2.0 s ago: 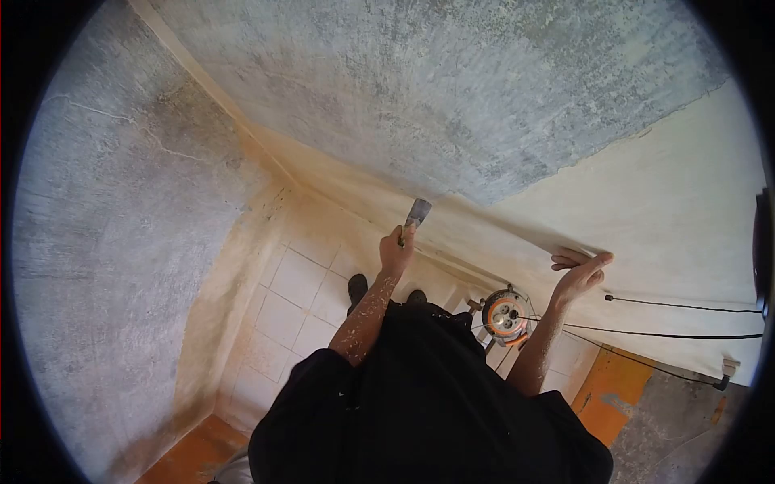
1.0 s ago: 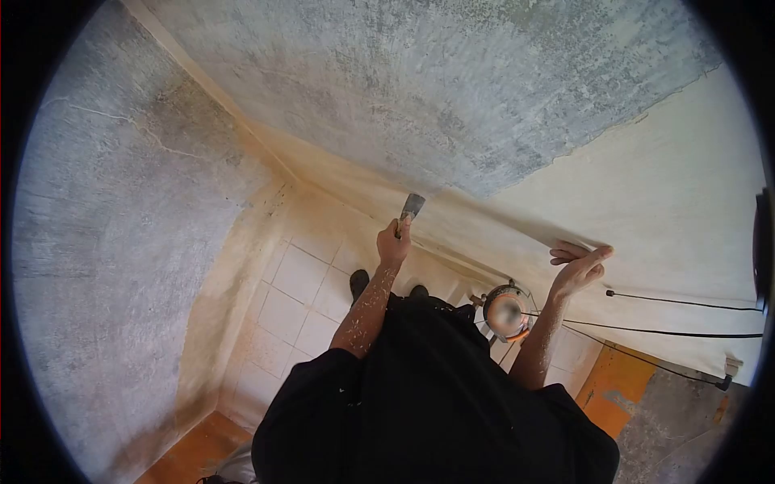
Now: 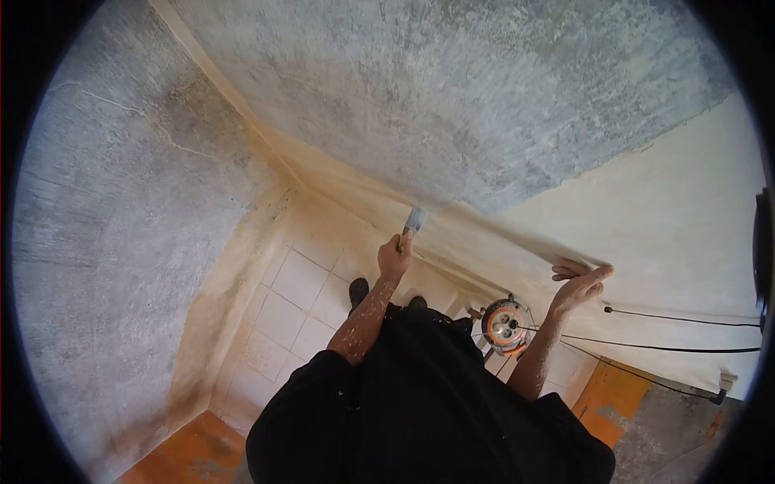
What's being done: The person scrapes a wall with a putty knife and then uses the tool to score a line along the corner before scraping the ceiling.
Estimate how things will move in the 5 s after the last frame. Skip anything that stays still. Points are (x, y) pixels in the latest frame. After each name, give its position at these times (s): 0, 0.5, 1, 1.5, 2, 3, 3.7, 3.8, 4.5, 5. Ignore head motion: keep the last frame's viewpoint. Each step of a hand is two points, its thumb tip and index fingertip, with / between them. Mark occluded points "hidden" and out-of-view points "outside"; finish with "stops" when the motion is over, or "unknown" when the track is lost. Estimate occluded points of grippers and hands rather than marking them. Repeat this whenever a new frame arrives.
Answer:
metal putty knife: (411, 226) (413, 225) (414, 228) (419, 226) (418, 227) (432, 223) (430, 222) (433, 222) (435, 217) (424, 220)
left hand: (411, 234)/(401, 247) (413, 232)/(403, 245) (414, 234)/(405, 245) (420, 231)/(411, 246) (418, 235)/(411, 250) (431, 232)/(421, 247) (429, 227)/(419, 242) (430, 232)/(420, 247) (435, 227)/(423, 241) (424, 228)/(415, 240)
right hand: (612, 270)/(562, 264) (612, 273)/(562, 265) (614, 274)/(562, 263) (615, 272)/(562, 266) (573, 254)/(536, 246) (579, 251)/(533, 247) stops

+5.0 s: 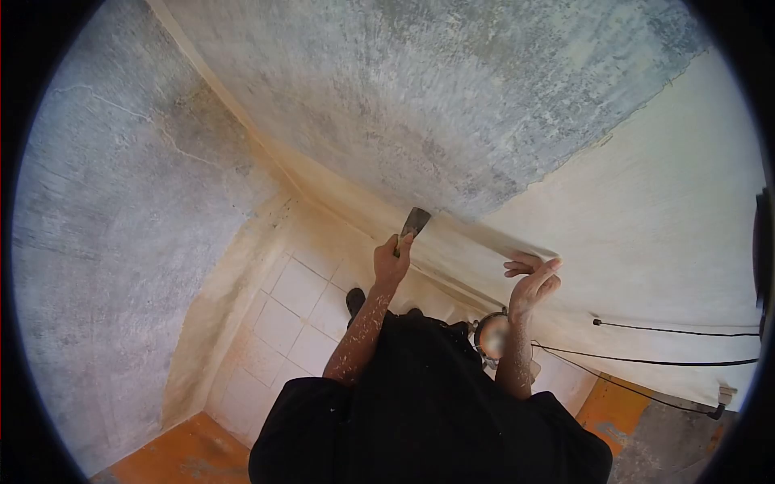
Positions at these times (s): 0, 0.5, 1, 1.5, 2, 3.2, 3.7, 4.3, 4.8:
metal putty knife: (411, 230) (421, 221) (420, 226) (405, 233) (393, 226) (387, 223) (399, 230) stops
left hand: (410, 237)/(401, 250) (419, 228)/(415, 240) (417, 234)/(410, 247) (399, 248)/(394, 253) (387, 237)/(381, 234) (380, 228)/(372, 242) (392, 232)/(371, 243) (396, 233)/(376, 242) (397, 236)/(378, 246)
right hand: (559, 261)/(514, 260) (558, 256)/(513, 258) (555, 255)/(513, 256) (556, 257)/(515, 257) (558, 257)/(517, 256) (525, 236)/(479, 230) (535, 248)/(476, 233) stops

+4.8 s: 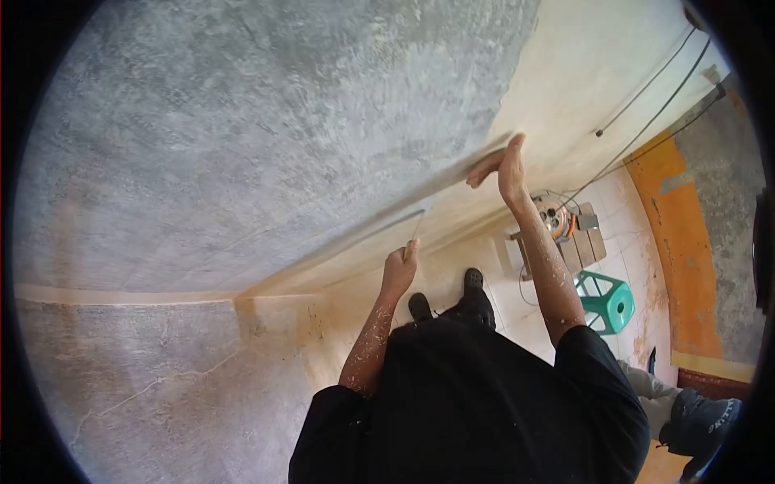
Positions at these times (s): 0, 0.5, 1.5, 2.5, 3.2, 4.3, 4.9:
metal putty knife: (415, 234) (423, 233) (430, 225) (422, 232) (420, 230) (429, 226) (425, 232)

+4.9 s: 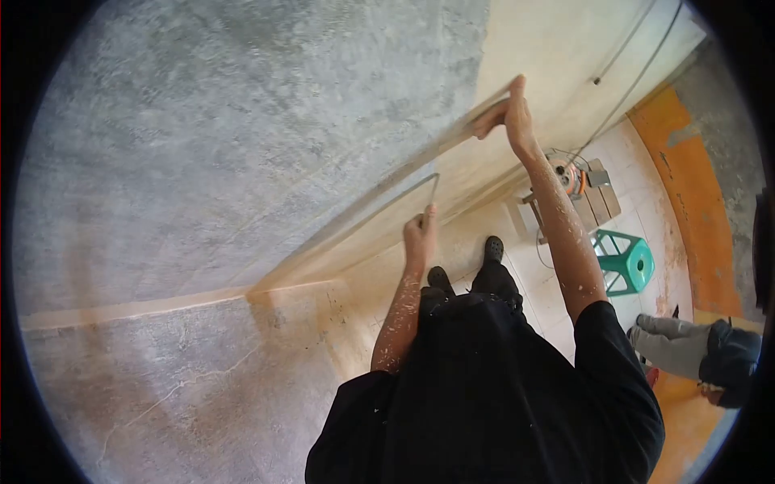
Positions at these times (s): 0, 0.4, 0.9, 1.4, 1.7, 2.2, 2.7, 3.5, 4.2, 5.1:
metal putty knife: (431, 200) (414, 208) (400, 225) (423, 220) (432, 216) (433, 209) (437, 198) (433, 193) (438, 200) (437, 185)
left hand: (434, 207)/(429, 233) (419, 211)/(416, 235) (394, 231)/(411, 235) (419, 227)/(431, 226) (429, 221)/(445, 225) (444, 209)/(446, 221) (446, 202)/(446, 207) (436, 201)/(431, 203) (451, 209)/(443, 212) (445, 195)/(432, 194)
right hand: (522, 78)/(481, 120) (523, 76)/(487, 122) (533, 85)/(488, 121) (560, 61)/(519, 99) (558, 63)/(518, 103) (559, 63)/(522, 106) (561, 63)/(522, 107) (558, 66)/(516, 111) (555, 66)/(514, 109) (548, 71)/(509, 110)

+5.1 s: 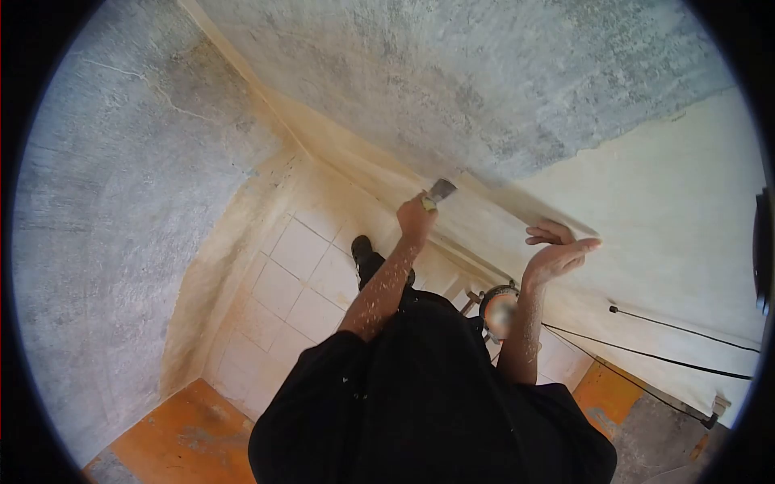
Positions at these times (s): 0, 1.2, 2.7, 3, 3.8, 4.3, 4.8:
metal putty knife: (436, 196) (422, 195) (432, 188) (431, 188) (423, 195) (420, 193) (422, 198)
left hand: (431, 208)/(425, 195) (419, 208)/(415, 200) (425, 199)/(419, 188) (422, 200)/(418, 190) (417, 213)/(413, 205) (412, 208)/(407, 205) (417, 213)/(411, 208)
right hand: (599, 245)/(539, 223) (588, 233)/(535, 220) (589, 236)/(535, 223) (589, 235)/(535, 225) (598, 240)/(537, 224) (594, 244)/(533, 224) (594, 247)/(534, 222)

